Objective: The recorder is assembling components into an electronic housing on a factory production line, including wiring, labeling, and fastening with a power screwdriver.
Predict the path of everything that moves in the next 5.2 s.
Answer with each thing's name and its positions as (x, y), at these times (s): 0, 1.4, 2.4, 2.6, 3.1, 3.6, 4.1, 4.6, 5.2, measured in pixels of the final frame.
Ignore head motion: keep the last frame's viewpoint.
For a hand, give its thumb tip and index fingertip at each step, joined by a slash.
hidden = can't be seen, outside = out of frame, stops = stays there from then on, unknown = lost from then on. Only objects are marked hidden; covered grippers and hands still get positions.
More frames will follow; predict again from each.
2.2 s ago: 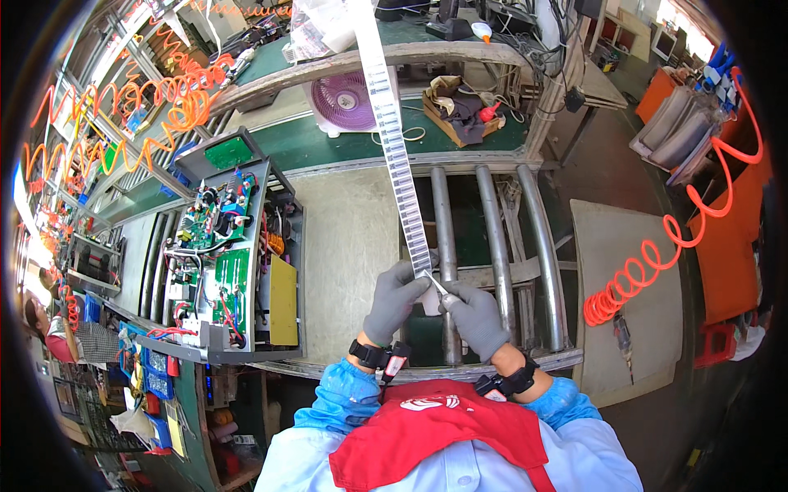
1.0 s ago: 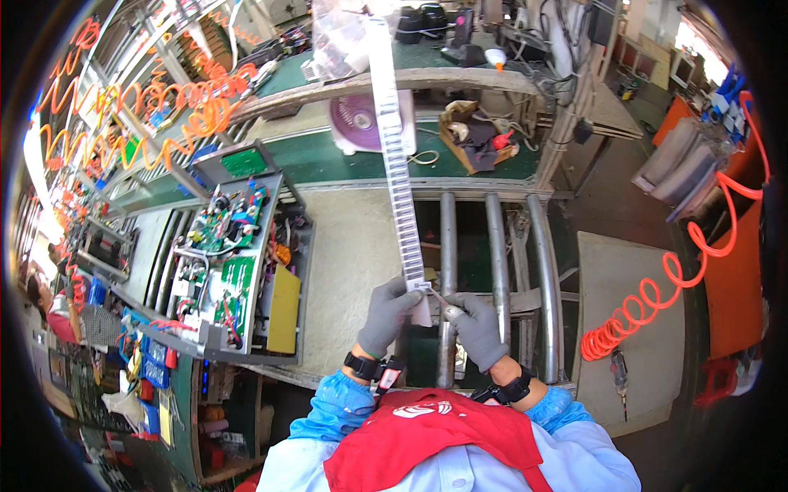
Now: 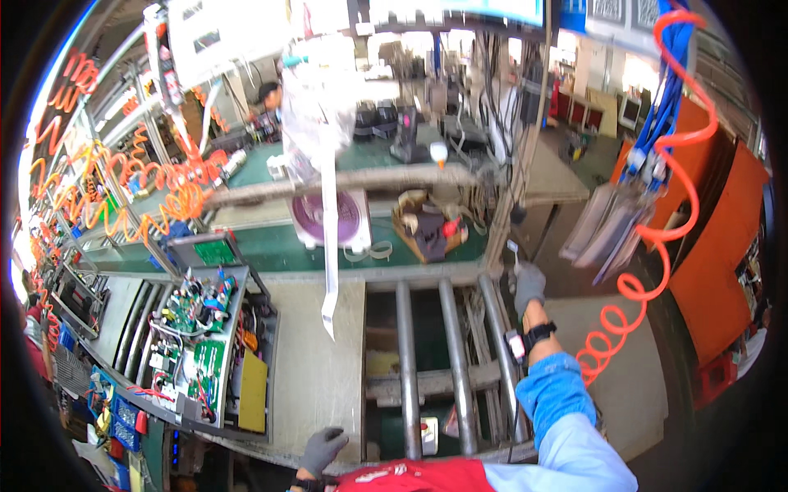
metal tweezers: (517, 261) (228, 421) (262, 397) (230, 459) (159, 484) hidden hidden hidden hidden
small barcode sticker: (512, 246) (197, 413) hidden hidden hidden hidden hidden hidden hidden
left hand: (345, 438)/(340, 431) (159, 413)/(154, 399) (178, 417)/(158, 398) (189, 425)/(165, 404) unknown
right hand: (516, 267)/(513, 268) (215, 444)/(211, 428) (229, 437)/(224, 423) (256, 467)/(256, 454) (191, 471)/(188, 467) (155, 441)/(151, 430) stops

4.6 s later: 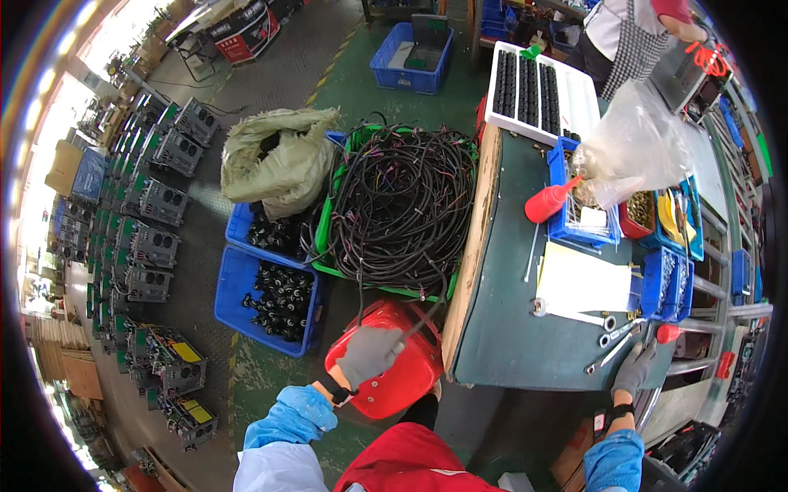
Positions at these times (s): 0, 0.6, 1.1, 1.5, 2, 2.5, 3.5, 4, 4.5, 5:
black cable with pink terminals: (400, 338) hidden outside outside outside outside outside outside outside outside
right hand: (642, 345)/(657, 339) (370, 485)/(395, 461) outside outside outside outside outside outside outside outside

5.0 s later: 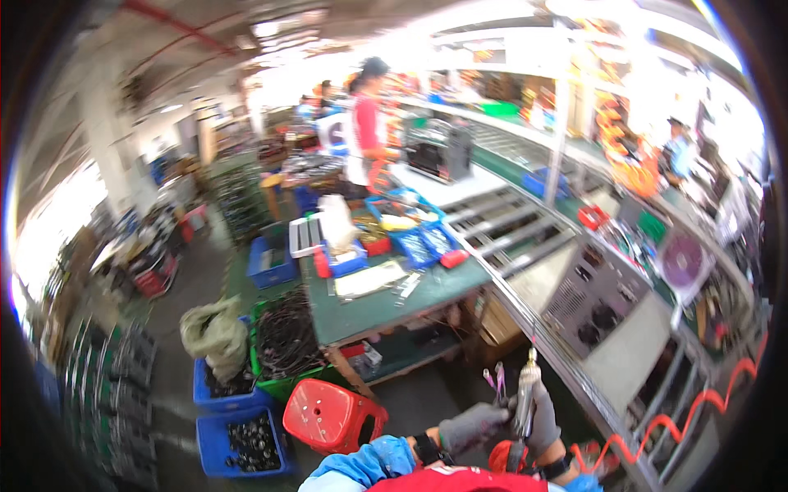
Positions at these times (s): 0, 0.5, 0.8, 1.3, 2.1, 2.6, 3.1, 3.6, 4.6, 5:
black cable with pink terminals: (502, 403) (542, 329) (560, 281) (565, 280) (566, 291) (554, 269) (550, 270) (562, 279) (552, 268) (547, 265)
pneumatic screwdriver: (526, 400) (556, 339) (554, 307) (557, 306) (558, 298) (541, 313) (554, 306) (557, 304) (550, 303) (548, 305)
left hand: (507, 412)/(510, 423) (555, 324)/(558, 344) (570, 286)/(571, 302) (573, 286)/(576, 301) (570, 297)/(579, 305) (567, 269)/(573, 276) (560, 266)/(559, 280) (568, 287)/(569, 300) (562, 265)/(570, 277) (555, 262)/(555, 274)
right hand: (542, 381)/(519, 393) (557, 337)/(566, 337) (558, 305)/(572, 311) (563, 306)/(567, 311) (580, 304)/(563, 305) (538, 316)/(542, 320) (549, 307)/(561, 311) (554, 302)/(570, 308) (556, 303)/(556, 308) (540, 309)/(550, 314)

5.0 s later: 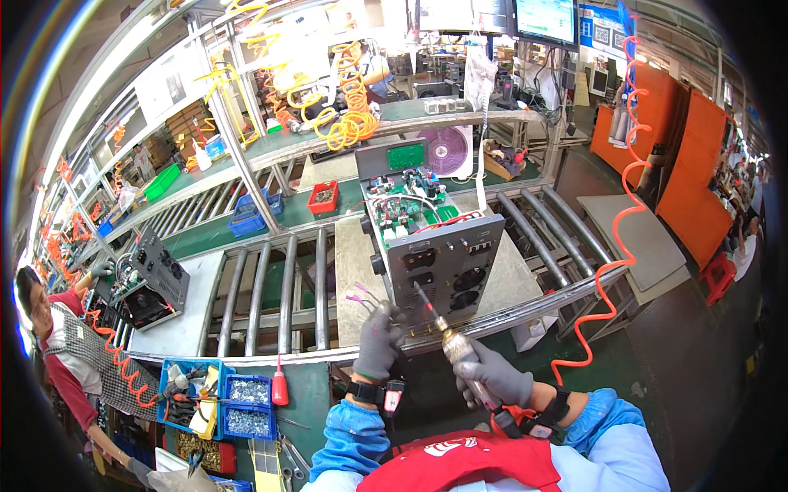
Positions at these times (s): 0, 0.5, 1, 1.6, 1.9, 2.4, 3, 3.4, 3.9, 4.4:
black cable with pink terminals: (378, 315) (388, 325) (384, 322) (393, 318) (406, 318) (415, 309) (423, 312) (437, 335) (442, 342) (442, 351)
pneumatic screwdriver: (468, 367) (461, 352) (463, 350) (473, 366) (479, 365) (485, 354) (487, 342) (479, 346) (472, 350) (470, 353)
left hand: (383, 304)/(394, 312) (389, 318)/(412, 328) (388, 319)/(402, 311) (408, 316)/(415, 309) (422, 317)/(429, 311) (428, 305)/(432, 300) (429, 306)/(431, 303) (424, 363)/(433, 367) (461, 382)/(466, 374) (470, 385)/(470, 372)
right hand: (456, 372)/(451, 352) (450, 343)/(445, 332) (465, 325)/(450, 344) (465, 364)/(456, 352) (472, 363)/(462, 352) (480, 345)/(470, 341) (486, 319)/(472, 340) (477, 323)/(463, 344) (467, 327)/(456, 351) (467, 329)/(455, 351)

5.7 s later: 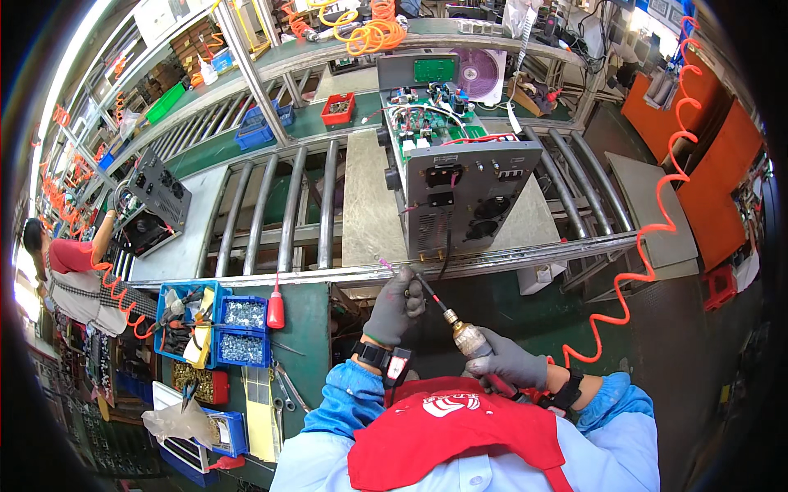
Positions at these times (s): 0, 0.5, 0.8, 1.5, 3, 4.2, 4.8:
black cable with pink terminals: (437, 273) (440, 271) (446, 271) (443, 265) (445, 238) (434, 269) (436, 267)
pneumatic screwdriver: (480, 354) (484, 351) (493, 342) (501, 321) (496, 287) (486, 291) (475, 344)
left hand: (404, 269)/(418, 273) (408, 264)/(424, 271) (411, 257)/(432, 258) (416, 215)/(419, 212) (447, 197)/(452, 200) (396, 250)/(404, 240) (392, 250)/(407, 250)
right hand: (469, 367)/(464, 336) (474, 362)/(468, 332) (502, 328)/(471, 338) (495, 327)/(484, 301) (494, 262)/(478, 277) (479, 276)/(473, 277) (464, 357)/(458, 324)

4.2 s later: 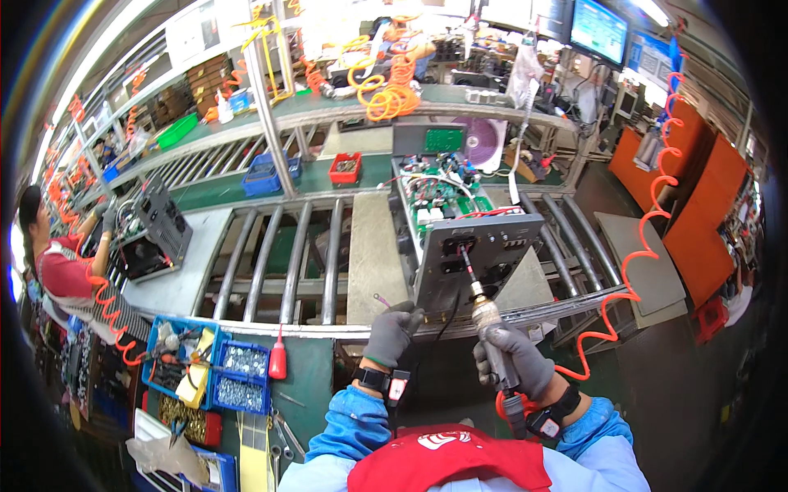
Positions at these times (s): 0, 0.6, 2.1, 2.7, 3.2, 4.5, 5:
black cable with pink terminals: (441, 330) (445, 328) (452, 310) (451, 314) (453, 313) (454, 288) (451, 293)
pneumatic screwdriver: (496, 347) (484, 395) (501, 382) (504, 378) (499, 354) (473, 347) (491, 376)
left hand: (406, 311)/(412, 302) (405, 311)/(419, 312) (453, 294)/(458, 297) (449, 289)/(444, 286) (446, 271)/(445, 269) (445, 262)/(435, 269) (444, 261)/(435, 253)
right hand: (491, 334)/(484, 336) (475, 406)/(467, 378) (502, 379)/(486, 376) (508, 373)/(487, 373) (497, 344)/(483, 343) (468, 316)/(452, 331) (490, 399)/(496, 354)

